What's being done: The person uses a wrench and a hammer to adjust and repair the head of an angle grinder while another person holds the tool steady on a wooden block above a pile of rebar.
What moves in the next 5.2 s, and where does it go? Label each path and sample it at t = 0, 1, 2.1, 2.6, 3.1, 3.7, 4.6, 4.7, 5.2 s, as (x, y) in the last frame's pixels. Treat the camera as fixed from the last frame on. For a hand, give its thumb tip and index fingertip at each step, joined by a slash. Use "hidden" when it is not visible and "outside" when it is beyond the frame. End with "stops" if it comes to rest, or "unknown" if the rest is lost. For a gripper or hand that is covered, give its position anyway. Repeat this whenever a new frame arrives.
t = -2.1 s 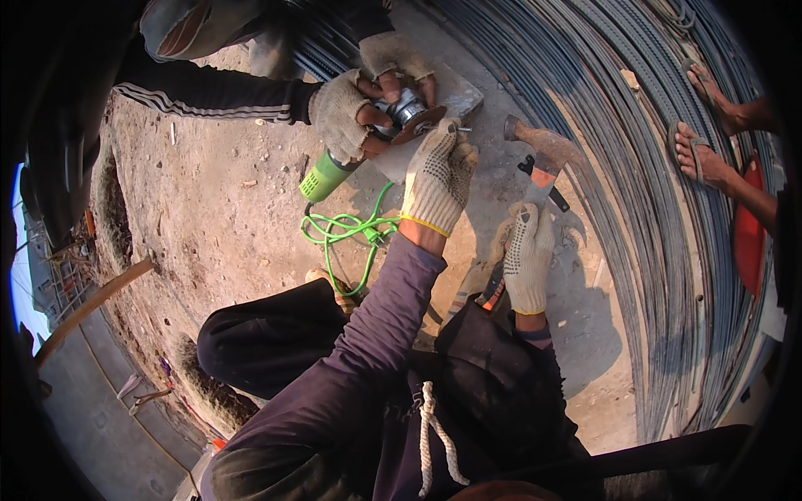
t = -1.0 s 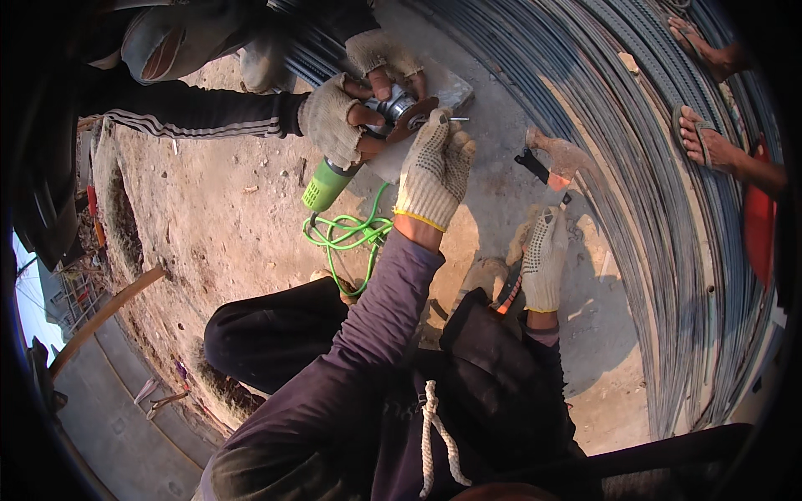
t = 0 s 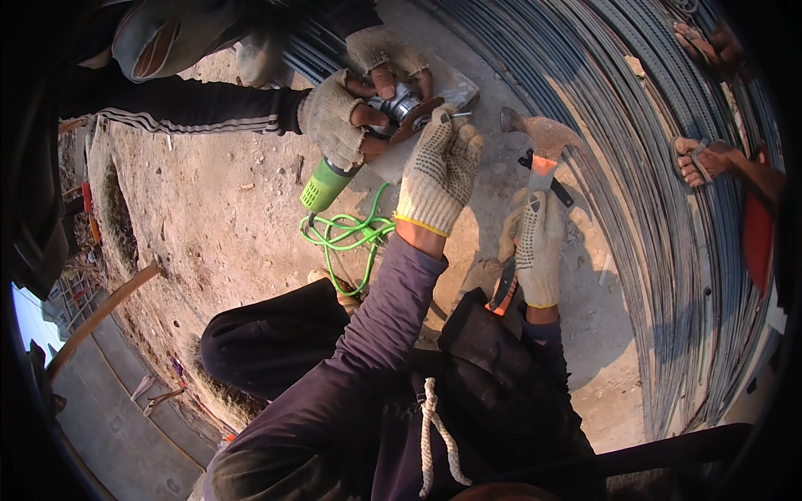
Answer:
claw hammer with orange and grey handle: (535, 192) (579, 208) (549, 213) (546, 214) (544, 187) (528, 181) (559, 208) (558, 207) (551, 205)
right hand: (536, 194)/(520, 199) (571, 212)/(550, 222) (543, 217)/(533, 216) (541, 215)/(529, 222) (532, 205)/(539, 180) (525, 210)/(531, 187) (560, 206)/(542, 207) (558, 207)/(542, 208) (553, 204)/(540, 206)

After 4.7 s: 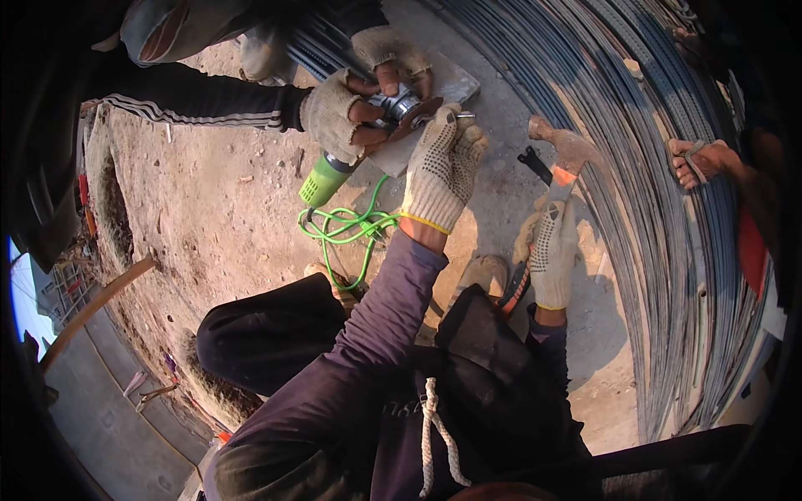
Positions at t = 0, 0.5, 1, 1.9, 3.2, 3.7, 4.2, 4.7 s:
claw hammer with orange and grey handle: (554, 204) (547, 202) (543, 201) (483, 195) (496, 234) (504, 240) stops
thin steel nail: (462, 115) (460, 113) (457, 117) hidden hidden hidden (514, 194) (542, 216)
left hand: (440, 116)/(452, 110) (436, 115)/(448, 109) (433, 120)/(445, 111) (415, 136)/(426, 134) (399, 254)/(395, 250) (401, 250)/(400, 256) (460, 311)/(460, 256) (337, 310)/(336, 253)
right hand: (554, 204)/(538, 205) (549, 200)/(536, 202) (545, 200)/(533, 201) (534, 242)/(528, 198) (484, 235)/(505, 224) (404, 268)/(417, 241) (503, 218)/(510, 212) (537, 228)/(546, 226)

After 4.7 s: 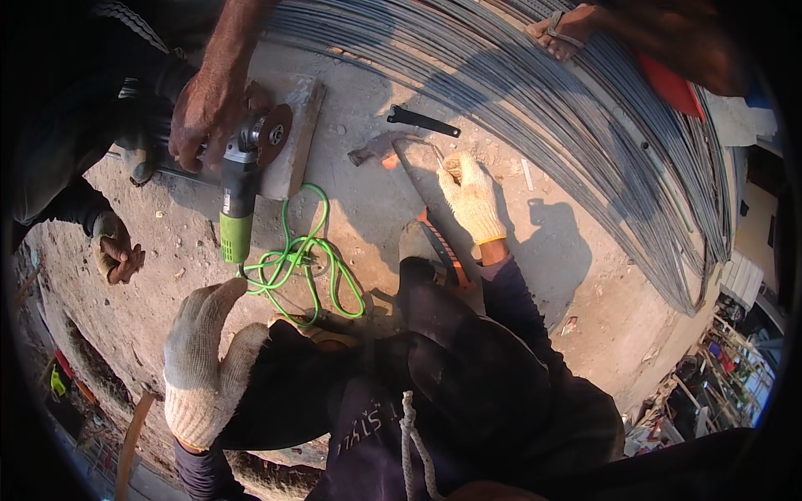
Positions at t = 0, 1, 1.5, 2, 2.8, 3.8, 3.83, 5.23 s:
claw hammer with orange and grey handle: (416, 204) (416, 204) (416, 204) (416, 204) (498, 221) (335, 175) (334, 172) (340, 163)
flat black grinder wrench: (424, 121) (410, 118) (439, 158) (331, 225) (241, 191) (236, 182) (236, 182) (249, 185)
thin steel nail: (437, 158) (422, 175) (422, 175) (422, 175) (422, 175) hidden hidden hidden
left hand: (268, 346)/(238, 294) (301, 352)/(288, 306) (302, 321)/(295, 285) (329, 259)/(330, 246) (240, 194)/(244, 214) (229, 189)/(225, 186) (230, 189)/(226, 185) (240, 196)/(243, 206)
right hand: (438, 171)/(445, 164) (412, 122)/(418, 106) (426, 137)/(442, 134) (332, 223)/(339, 212) (483, 226)/(495, 207) (332, 198)/(327, 169) (333, 196)/(328, 168) (340, 189)/(334, 172)

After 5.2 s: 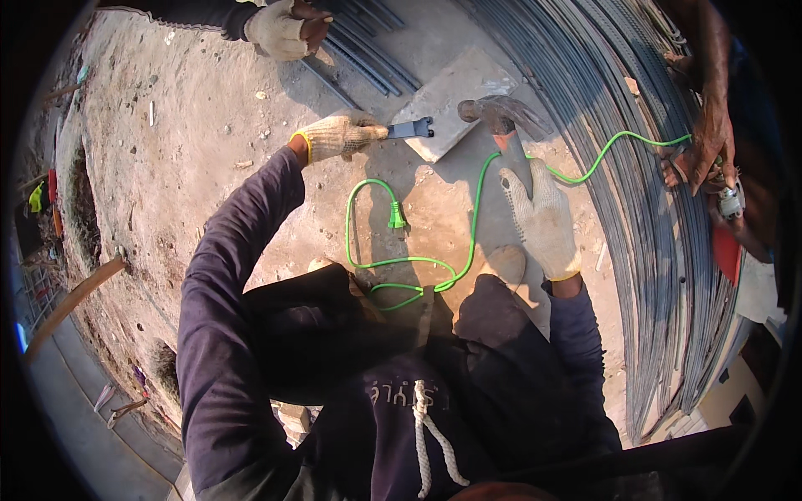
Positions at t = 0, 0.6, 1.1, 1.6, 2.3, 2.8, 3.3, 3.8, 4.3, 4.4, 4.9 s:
claw hammer with orange and grey handle: (521, 173) (509, 178) (500, 168) (494, 169) (528, 199) (516, 204) (542, 187) (562, 192) (601, 197) (662, 237) (658, 253)
flat black grinder wrench: (400, 130) (406, 124) (418, 128) (416, 127) (401, 131) (408, 141) (436, 94) (441, 104) (452, 108) (440, 109) (435, 109)
left hand: (388, 134)/(375, 144) (393, 119)/(381, 120) (406, 124)/(392, 118) (404, 127)/(399, 121) (392, 133)/(380, 128) (394, 155)/(390, 150) (443, 87)/(444, 81) (455, 107)/(454, 94) (463, 113)/(460, 96) (450, 115)/(447, 99) (444, 117)/(441, 100)
right hand: (508, 192)/(512, 176) (504, 196)/(502, 174) (511, 184)/(491, 160) (505, 180)/(488, 160) (516, 200)/(532, 180) (509, 219)/(504, 198) (522, 199)/(520, 181) (541, 196)/(558, 172) (571, 214)/(584, 182) (567, 233)/(580, 206) (593, 227)/(604, 196)

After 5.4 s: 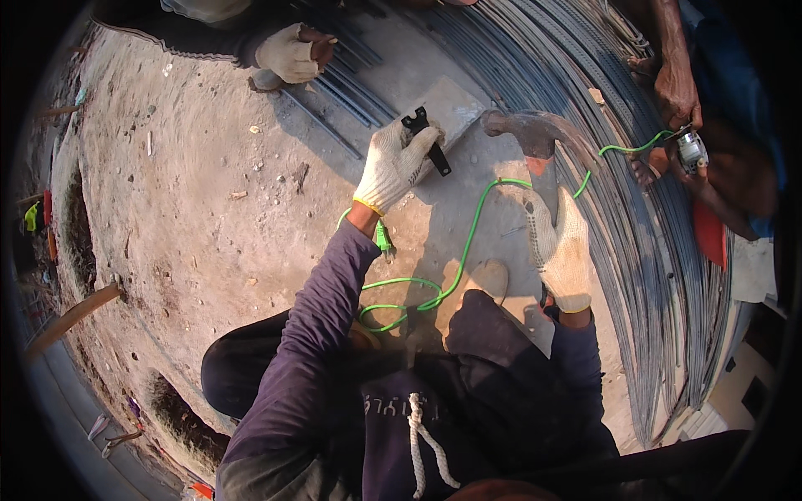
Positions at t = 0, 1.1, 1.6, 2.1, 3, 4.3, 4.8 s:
claw hammer with orange and grey handle: (546, 198) (514, 186) (544, 174) (525, 212) (552, 264) (533, 299) (534, 295)
flat black grinder wrench: (429, 143) (422, 131) (425, 131) (410, 132) (482, 192) (444, 165) (450, 168)
left hand: (434, 134)/(434, 130) (429, 137)/(428, 122) (432, 145)/(428, 129) (418, 130)/(413, 121) (489, 183)/(489, 189) (451, 153)/(451, 153) (452, 159)/(457, 154)
right hand: (533, 209)/(547, 185) (496, 209)/(508, 191) (524, 194)/(532, 165) (511, 221)/(520, 207) (534, 228)/(534, 219) (521, 312)/(536, 303) (525, 298)/(524, 306)

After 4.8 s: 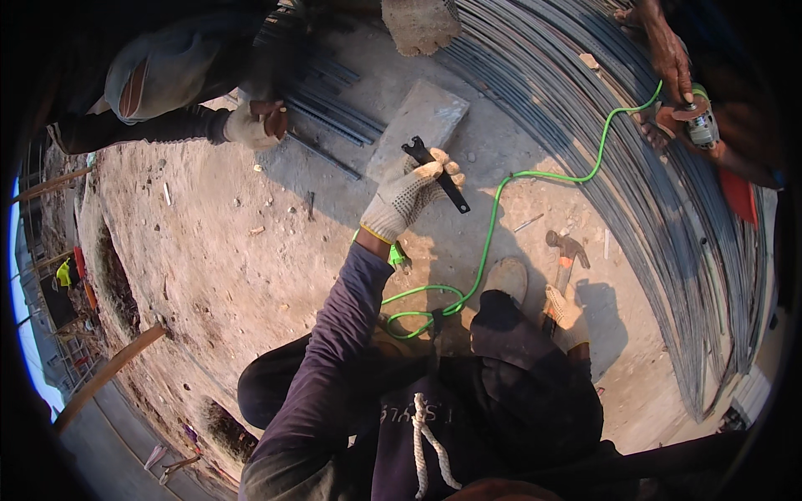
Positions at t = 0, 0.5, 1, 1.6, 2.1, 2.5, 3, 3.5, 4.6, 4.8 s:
claw hammer with orange and grey handle: (560, 283) (560, 282) (560, 282) (560, 282) (560, 282) (560, 282) (560, 282) (551, 282) (563, 253) (554, 236)
flat black grinder wrench: (439, 175) (457, 186) (463, 200) (466, 213) (462, 222) (458, 219) (459, 223) (457, 221) (447, 189) (443, 186)
left hand: (438, 166)/(444, 159) (442, 173)/(459, 178) (446, 174)/(461, 180) (464, 181)/(471, 181) (461, 192)/(472, 194) (453, 185)/(467, 188) (462, 185)/(472, 189) (459, 182)/(467, 187) (453, 168)/(457, 162) (449, 164)/(456, 159)
right hand: (551, 288)/(552, 295) (477, 234)/(488, 220) (472, 223)/(476, 198) (491, 192)/(491, 176) (490, 186)/(482, 176) (478, 216)/(477, 193) (478, 189)/(488, 183) (560, 249)/(577, 249) (552, 255)/(554, 247) (541, 241)/(548, 220)

